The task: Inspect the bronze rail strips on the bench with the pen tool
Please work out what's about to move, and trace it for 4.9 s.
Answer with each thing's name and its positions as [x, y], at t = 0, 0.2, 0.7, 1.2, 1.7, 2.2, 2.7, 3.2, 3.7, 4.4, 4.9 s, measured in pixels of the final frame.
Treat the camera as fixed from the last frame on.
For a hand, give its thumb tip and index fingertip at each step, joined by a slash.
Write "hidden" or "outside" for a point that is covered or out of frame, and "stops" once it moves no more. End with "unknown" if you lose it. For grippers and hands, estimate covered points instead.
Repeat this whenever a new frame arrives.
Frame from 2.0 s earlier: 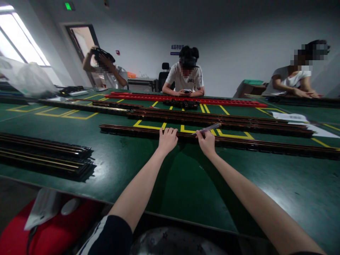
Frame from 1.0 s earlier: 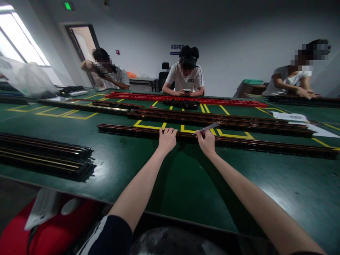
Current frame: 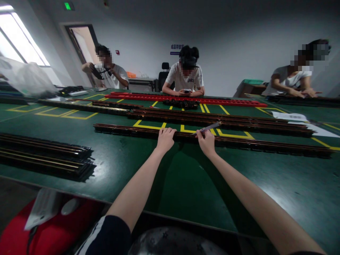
left hand: [170, 136]/[177, 131] [173, 135]/[177, 131] [181, 137]/[176, 132] [180, 136]/[176, 132] [178, 136]/[177, 131] [176, 135]/[179, 132] [174, 136]/[178, 131] [174, 136]/[178, 132] [173, 136]/[178, 131] stops

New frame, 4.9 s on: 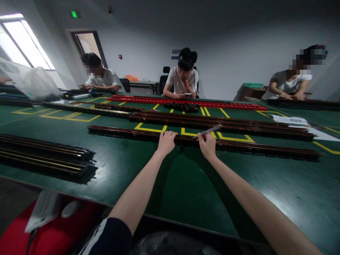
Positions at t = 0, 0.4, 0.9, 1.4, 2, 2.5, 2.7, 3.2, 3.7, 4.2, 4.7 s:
left hand: [172, 139]/[179, 134] [180, 140]/[177, 135] [182, 140]/[177, 135] [180, 139]/[178, 135] [177, 139]/[179, 135] [175, 139]/[179, 134] stops

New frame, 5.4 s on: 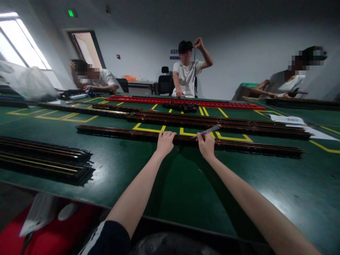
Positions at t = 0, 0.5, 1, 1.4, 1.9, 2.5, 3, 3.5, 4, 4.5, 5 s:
bundle of bronze rail strips: [180, 140] [180, 140] [177, 140] [177, 140] [177, 139] [174, 139] stops
left hand: [169, 139]/[177, 134] [177, 139]/[176, 134] [180, 140]/[175, 135] [180, 140]/[176, 135] [179, 139]/[178, 134] [175, 138]/[178, 134] [175, 139]/[178, 135] stops

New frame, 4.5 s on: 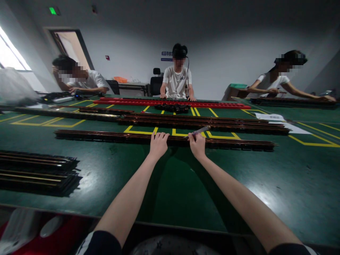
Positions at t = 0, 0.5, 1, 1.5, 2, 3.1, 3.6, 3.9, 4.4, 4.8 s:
left hand: [165, 140]/[169, 135] [164, 140]/[170, 135] [162, 141]/[169, 135] [171, 141]/[169, 135] [173, 141]/[168, 136] [168, 140]/[170, 134] stops

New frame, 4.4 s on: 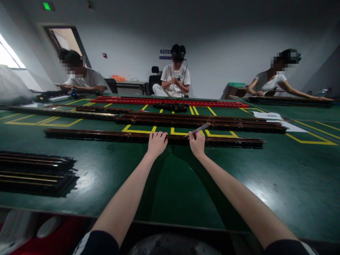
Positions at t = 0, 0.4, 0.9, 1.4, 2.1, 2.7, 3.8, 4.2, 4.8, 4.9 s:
left hand: [167, 139]/[167, 135] [166, 138]/[168, 134] [165, 138]/[168, 134] [164, 138]/[168, 133] [164, 139]/[168, 134] [163, 139]/[168, 134] [163, 138]/[167, 133] [161, 139]/[166, 133] stops

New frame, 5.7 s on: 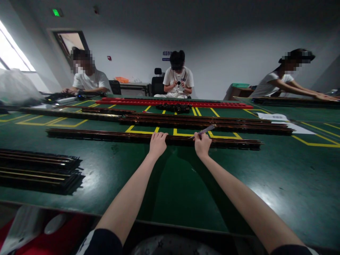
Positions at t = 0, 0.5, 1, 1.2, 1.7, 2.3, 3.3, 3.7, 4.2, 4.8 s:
left hand: [162, 140]/[168, 134] [163, 140]/[168, 135] [166, 139]/[168, 135] [167, 139]/[168, 135] [170, 139]/[169, 134] [174, 141]/[172, 134] stops

